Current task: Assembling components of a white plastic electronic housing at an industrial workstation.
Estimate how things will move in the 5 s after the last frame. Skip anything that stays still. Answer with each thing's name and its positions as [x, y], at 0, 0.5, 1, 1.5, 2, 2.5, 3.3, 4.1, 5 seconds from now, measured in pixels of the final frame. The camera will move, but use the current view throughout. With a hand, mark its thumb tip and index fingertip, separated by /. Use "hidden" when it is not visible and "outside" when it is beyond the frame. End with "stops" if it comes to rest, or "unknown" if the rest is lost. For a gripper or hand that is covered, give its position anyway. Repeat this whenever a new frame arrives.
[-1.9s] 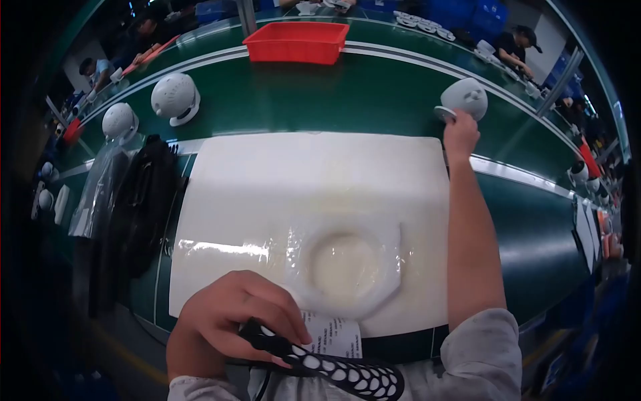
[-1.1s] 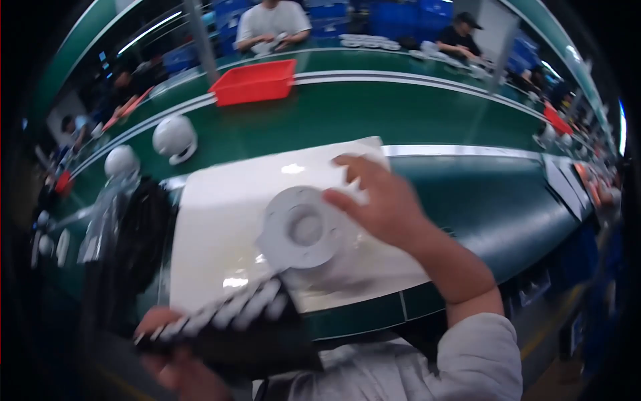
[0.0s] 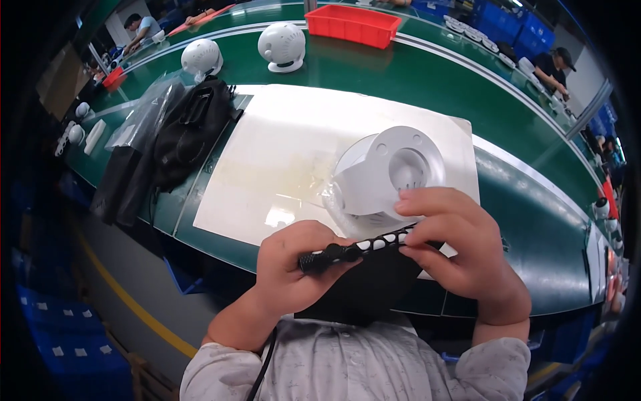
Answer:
black sheet of adhesive foot pads: [363, 273] [365, 273] [385, 261] [391, 268] [394, 273] [390, 273] [387, 269] [401, 266] [397, 271]
white plastic housing with ring base: [389, 177] [389, 177] [389, 177] [389, 179] [386, 176] [379, 170] [387, 177] [397, 181] [411, 177]
left hand: [351, 261]/[339, 253] [355, 260]/[344, 253] [353, 278]/[373, 251] [358, 273]/[367, 256] [357, 280]/[367, 264] [364, 278]/[371, 262] [370, 268]/[374, 250] [363, 268]/[373, 252] [360, 268]/[366, 253]
right hand: [409, 250]/[411, 235] [394, 282]/[406, 287] [399, 285]/[423, 291] [435, 148]/[450, 77] [429, 177]/[440, 108] [418, 188]/[403, 154] [416, 261]/[426, 225] [452, 200]/[455, 194] [451, 204]/[436, 187]

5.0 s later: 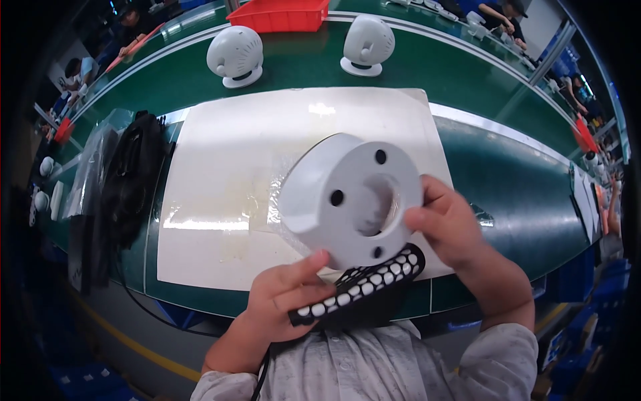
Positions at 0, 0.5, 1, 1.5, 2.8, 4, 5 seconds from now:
black sheet of adhesive foot pads: [366, 294] [366, 291] [361, 309] [357, 297] [317, 307] [359, 285] [359, 287]
white plastic housing with ring base: [351, 200] [481, 81] [537, 121] stops
white plastic housing with ring base: [368, 44] [368, 44] [396, 38] [308, 107] [307, 207] [324, 203] [323, 203]
left hand: [325, 296]/[325, 284] [326, 317]/[329, 299] [314, 334]/[328, 320] [323, 308]/[315, 295] [319, 297]/[304, 289] [330, 289]/[322, 281] [330, 291]/[324, 280]
right hand: [414, 209]/[394, 186] [470, 103]/[465, 95] [381, 80]/[384, 63] [405, 75]/[400, 77] [335, 310]/[328, 331] [389, 164]/[394, 80] [365, 210]/[358, 194]

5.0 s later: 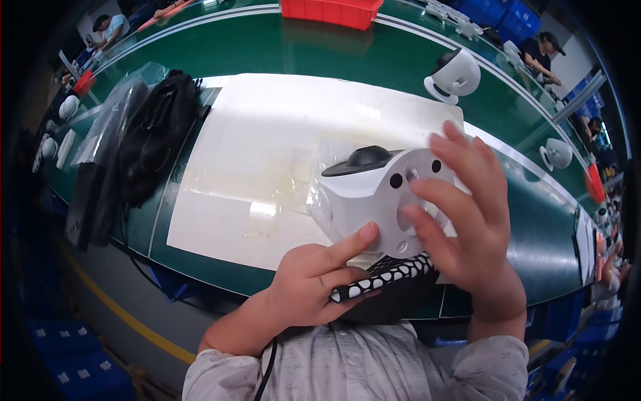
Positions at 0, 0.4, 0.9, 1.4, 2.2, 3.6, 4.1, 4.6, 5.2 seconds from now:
black sheet of adhesive foot pads: [391, 289] [386, 288] [390, 284] [389, 283] [393, 275] [383, 272] [363, 270] [351, 261] [327, 245]
white plastic housing with ring base: [383, 198] [382, 199] [389, 199] [396, 198] [397, 192] [434, 81] [445, 74] stops
white plastic housing with ring base: [454, 75] [454, 75] [454, 75] [454, 75] [454, 75] [454, 75] [507, 110] [474, 116] [323, 153]
left hand: [358, 289]/[358, 276] [362, 284]/[356, 272] [366, 286]/[355, 271] [366, 283]/[359, 267] [365, 276]/[355, 263] [357, 288]/[345, 271] [327, 292]/[327, 261] [322, 272]/[312, 258] [305, 254]/[287, 244]
right hand: [424, 212]/[424, 196] [413, 245]/[415, 239] [430, 281]/[443, 243] [428, 271]/[438, 264] [435, 232]/[440, 217] [433, 104]/[431, 95] [480, 123]/[491, 123] [481, 124]/[487, 117] [366, 143]/[363, 129]

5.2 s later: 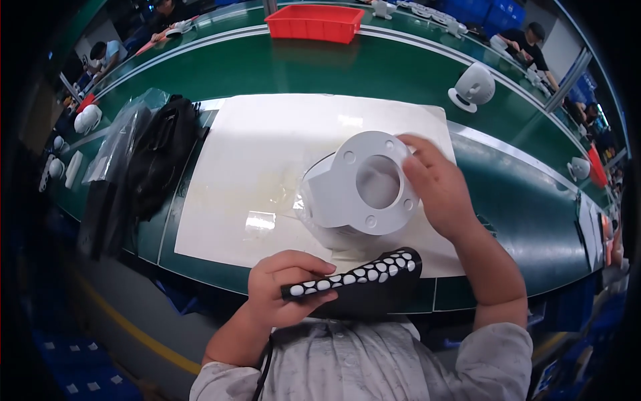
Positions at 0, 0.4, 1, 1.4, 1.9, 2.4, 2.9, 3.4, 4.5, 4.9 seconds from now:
black sheet of adhesive foot pads: [361, 286] [339, 274] [336, 257] [329, 247] [333, 232] [353, 237] [355, 239] [356, 239] [347, 223] [339, 218]
white plastic housing with ring base: [361, 187] [343, 165] [343, 165] [343, 165] [343, 165] [338, 153] [332, 151] [320, 146] [323, 132] [322, 126]
left hand: [337, 297]/[315, 285] [315, 280]/[294, 253] [310, 260]/[291, 251] [302, 247]/[287, 241] [312, 247]/[296, 239] [329, 237]/[323, 218] [326, 244]/[323, 227] [330, 244]/[326, 224] [332, 218]/[326, 202] [329, 214]/[323, 196]
right hand: [405, 168]/[397, 150] [381, 273]/[381, 243] [388, 241]/[397, 222] [395, 226]/[412, 214] [388, 226]/[412, 209] [378, 121]/[394, 57] [381, 138]/[376, 78] [346, 142]/[347, 81] [357, 177]/[355, 169] [360, 197]/[356, 162]

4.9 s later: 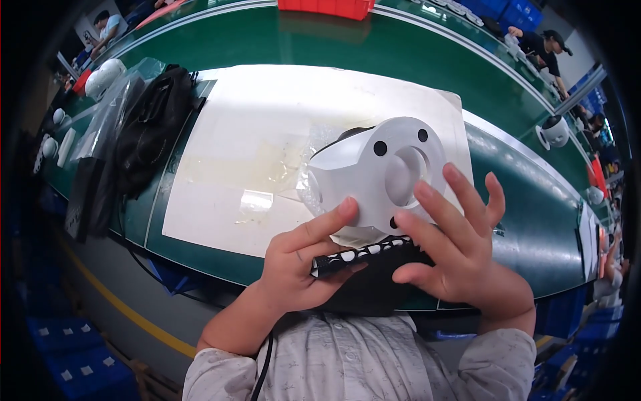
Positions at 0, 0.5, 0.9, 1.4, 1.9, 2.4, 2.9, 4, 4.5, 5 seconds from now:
black sheet of adhesive foot pads: [369, 276] [382, 260] [385, 254] [388, 247] [351, 245] [342, 241] [320, 225] [298, 172] [310, 157] [320, 177]
white plastic housing with ring base: [376, 178] [392, 167] [393, 167] [420, 146] [417, 105] [468, 71] [533, 113] stops
right hand: [402, 267]/[404, 219] [440, 211]/[439, 208] [450, 202]/[450, 194] [439, 175]/[434, 143] [439, 133]/[426, 111] [447, 97]/[450, 95] [410, 144]/[413, 131] [411, 148]/[414, 138] [418, 149]/[419, 144] [423, 150]/[425, 143]

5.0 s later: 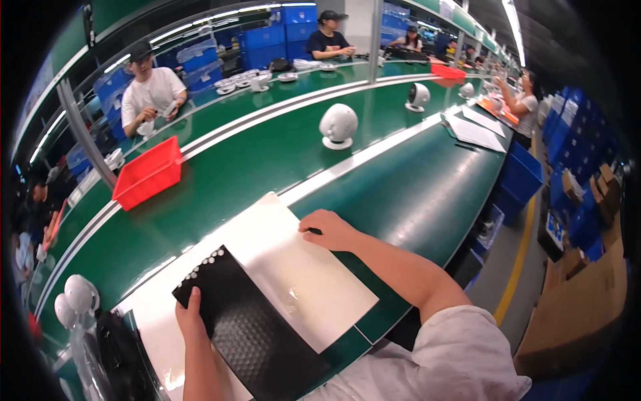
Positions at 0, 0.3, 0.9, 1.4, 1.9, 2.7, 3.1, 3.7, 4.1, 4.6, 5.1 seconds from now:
black sheet of adhesive foot pads: [250, 329] [249, 325] [249, 327] [244, 325] [247, 320] [250, 317] [247, 318] [246, 321] [233, 327] stops
left hand: [194, 286]/[193, 280] [197, 286]/[196, 281] [195, 286]/[193, 279] [194, 284]/[190, 277] [196, 281]/[192, 274] [201, 275]/[203, 270] [200, 277]/[202, 270] [194, 281]/[190, 272] [186, 283]/[182, 274] stops

